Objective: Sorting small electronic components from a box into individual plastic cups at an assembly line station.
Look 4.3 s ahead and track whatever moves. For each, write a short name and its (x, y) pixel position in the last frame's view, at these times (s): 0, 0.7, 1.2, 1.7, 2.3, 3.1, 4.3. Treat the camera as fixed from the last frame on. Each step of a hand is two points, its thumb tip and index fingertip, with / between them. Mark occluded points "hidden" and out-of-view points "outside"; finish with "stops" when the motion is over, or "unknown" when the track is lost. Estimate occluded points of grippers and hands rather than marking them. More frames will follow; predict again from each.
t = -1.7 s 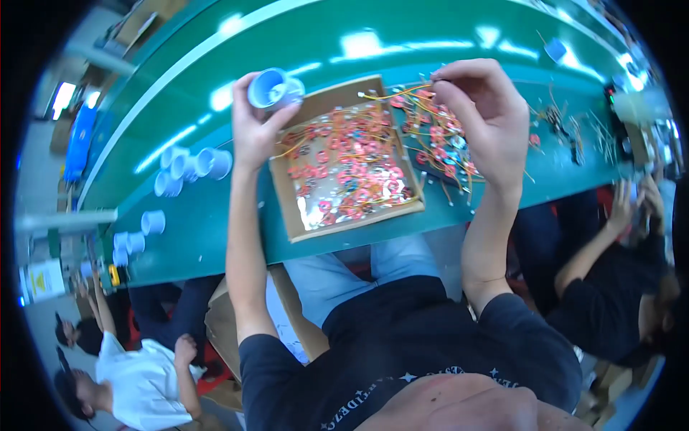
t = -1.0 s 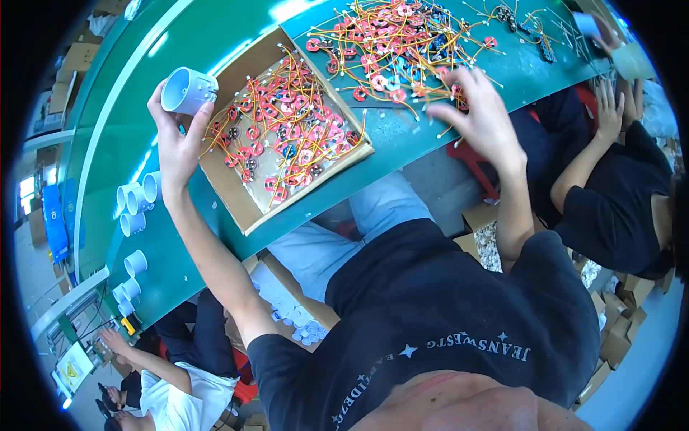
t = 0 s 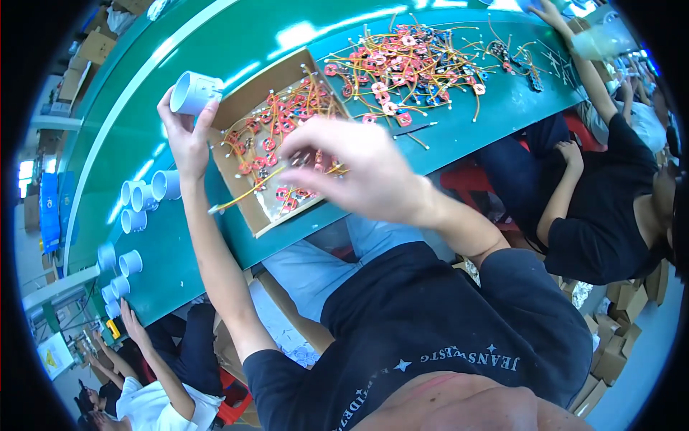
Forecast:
light blue plastic cup: (196, 94) (203, 86) (212, 81) (202, 95) (209, 77) (205, 85) (211, 81)
red ring component with yellow wire: (293, 161) (184, 195) stops
bunch of red wired components: (401, 56) (428, 39) (439, 33) outside (287, 124) hidden hidden
bunch of blue and black wired components: hidden hidden (390, 106) (390, 106) (390, 106) (433, 62) (294, 149)
bunch of red and black wired components: hidden hidden hidden hidden (385, 80) (385, 80) (399, 89)
left hand: (216, 99)/(183, 83) (216, 92)/(191, 80) (228, 89)/(202, 74) (219, 102)/(192, 88) (230, 82)/(203, 70) (221, 91)/(195, 78) (229, 88)/(201, 75)
right hand: (291, 176)/(295, 152) (301, 89)/(318, 43) (443, 25)/(449, 18) outside (351, 53)/(345, 20) (427, 49)/(434, 42) (379, 75)/(383, 40)

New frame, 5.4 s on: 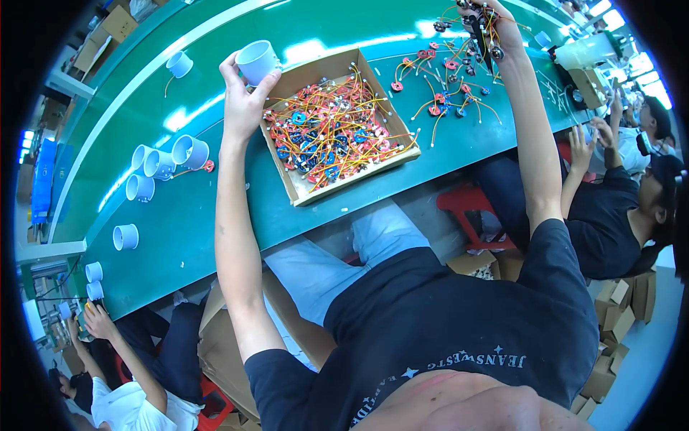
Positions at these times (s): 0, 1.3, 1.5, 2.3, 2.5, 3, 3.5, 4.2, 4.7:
light blue plastic cup: (257, 61) (280, 65) (282, 60) (282, 52) (281, 53) (279, 54) (282, 52) (278, 54) (284, 56)
black tweezers: (480, 41) (335, 142) (314, 160) (306, 78) (296, 86) (270, 110) (244, 136) (206, 108) (126, 72)
bunch of red and black wired components: (484, 30) (337, 126) (331, 131) hidden hidden hidden hidden hidden hidden
left hand: (278, 72)/(244, 54) (298, 67)/(270, 38) (299, 66)/(270, 39) (303, 67)/(270, 42) (303, 68)/(271, 41) (299, 63)/(271, 42) (302, 66)/(270, 41) (301, 67)/(270, 45) (303, 66)/(272, 49)
right hand: outside (343, 154)/(341, 137) (356, 148)/(355, 132) (343, 116)/(327, 91) (345, 109)/(334, 90) (326, 153)/(307, 145) (316, 84)/(314, 78) (375, 22)/(375, 15) outside

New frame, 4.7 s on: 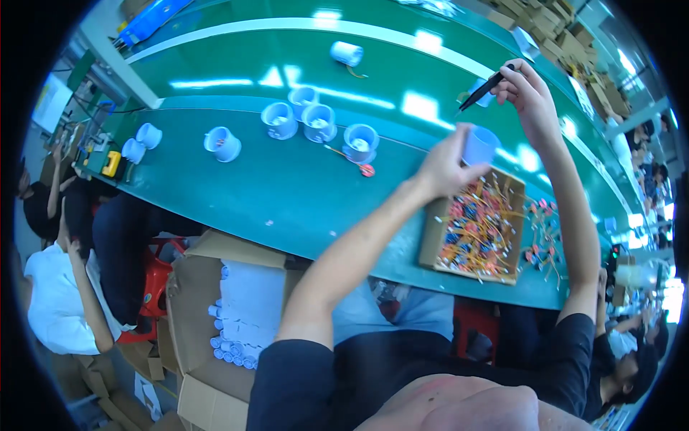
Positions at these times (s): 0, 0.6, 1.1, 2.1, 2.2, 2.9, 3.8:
light blue plastic cup: (479, 147) (485, 156) (483, 150) (460, 137) (462, 138) (460, 137) (455, 70)
black tweezers: (481, 91) outside outside hidden hidden hidden hidden
left hand: (487, 168)/(473, 131) (490, 180)/(480, 135) (486, 172)/(473, 130) (465, 157)/(455, 118) (464, 157)/(455, 118) (471, 161)/(459, 119) (461, 82)/(417, 47)
right hand: (502, 72)/(499, 74) outside (501, 86)/(496, 83) (537, 221)/(562, 205) (539, 213)/(563, 198) (526, 190)/(532, 185) (498, 211)/(504, 200)

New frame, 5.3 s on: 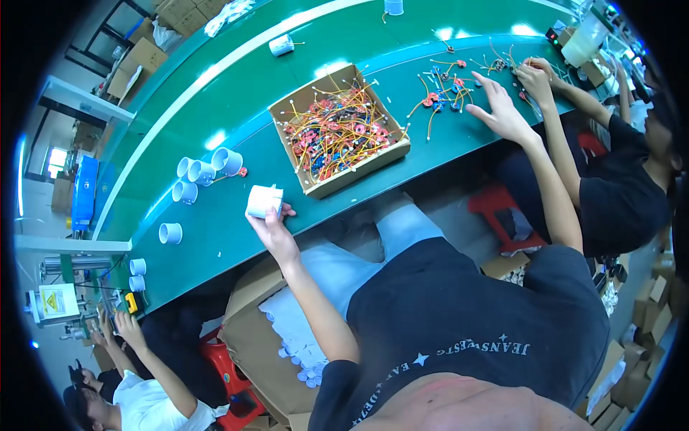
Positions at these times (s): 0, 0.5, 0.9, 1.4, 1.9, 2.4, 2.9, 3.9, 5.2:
light blue plastic cup: (265, 203) (277, 207) (272, 201) (156, 150) (160, 144) (158, 149) (156, 161) (269, 186) (275, 186)
small bunch of red and blue wired components: (447, 95) (439, 100) (443, 89) (443, 95) (443, 97) (443, 99) (446, 100) (348, 101) hidden
left hand: (265, 207)/(258, 197) (285, 209)/(261, 199) (275, 207)/(253, 195) (149, 143)/(138, 165) (154, 139)/(146, 151) (152, 135)/(128, 158) (152, 147)/(135, 164) (275, 191)/(256, 181) (285, 187)/(258, 179)
right hand: (470, 103)/(475, 73) (437, 95)/(446, 82) (449, 90)/(454, 90) (433, 101)/(437, 85) (436, 103)/(443, 93) (435, 105)/(438, 97) (438, 107)/(440, 98) (404, 54)/(406, 48) (362, 57)/(368, 51)

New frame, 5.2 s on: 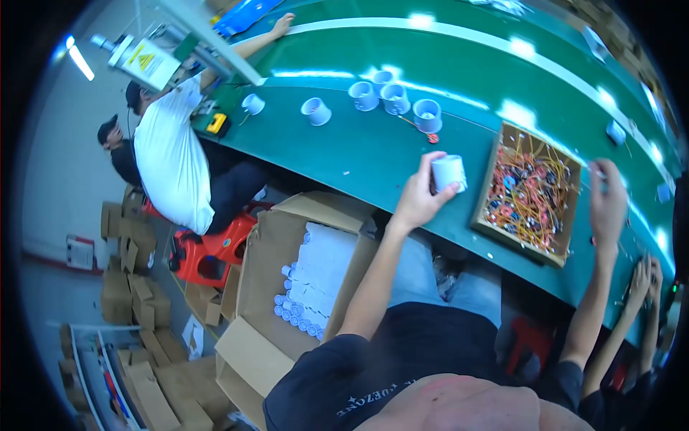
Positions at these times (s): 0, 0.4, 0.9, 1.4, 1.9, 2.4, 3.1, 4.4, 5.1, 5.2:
light blue plastic cup: (448, 173) (450, 170) (401, 9) (435, 54) (429, 174) (440, 174) (438, 175) (439, 171) (442, 175) (435, 173)
small bunch of dark wired components: hidden hidden hidden hidden hidden hidden (608, 222) (616, 230) (623, 185) (561, 168)
left hand: (456, 184)/(439, 153) (458, 179)/(443, 149) outside/(377, 1) (441, 56)/(435, 51) (440, 181)/(425, 156) (448, 184)/(432, 154) (448, 186)/(433, 154) (444, 178)/(430, 150) (450, 186)/(434, 156) (444, 184)/(428, 154)
right hand: (593, 167)/(597, 166) (615, 220)/(620, 220) (638, 230)/(636, 230) (633, 221)/(637, 217) (602, 197)/(611, 192) (591, 233)/(600, 237) (622, 213)/(627, 210) (609, 223)/(627, 214) (628, 164)/(619, 160) (566, 153)/(568, 145)

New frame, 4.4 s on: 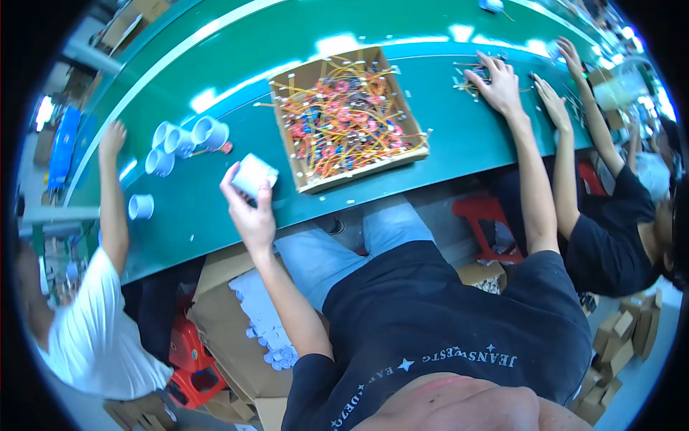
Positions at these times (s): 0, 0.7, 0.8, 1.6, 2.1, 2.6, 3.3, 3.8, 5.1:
light blue plastic cup: (255, 177) (260, 178) (252, 183) (263, 177) (264, 168) (256, 178) (260, 178) (256, 184) (245, 79)
small bunch of dark wired components: (481, 75) (449, 30) (361, 72) hidden hidden hidden hidden hidden hidden
left hand: (263, 179)/(235, 166) (271, 182)/(241, 168) (266, 185)/(236, 171) (280, 179)/(248, 164) (276, 173)/(243, 160) (265, 179)/(239, 164) (274, 183)/(242, 168) (263, 189)/(238, 170) (274, 90)/(223, 76)
right hand: (469, 75)/(483, 53) (439, 7)/(428, 12) (352, 54)/(354, 44) (514, 91)/(523, 84) (514, 92)/(517, 90) (504, 52)/(514, 55) (484, 31)/(483, 28) (403, 81)/(402, 66) (344, 116)/(343, 106)

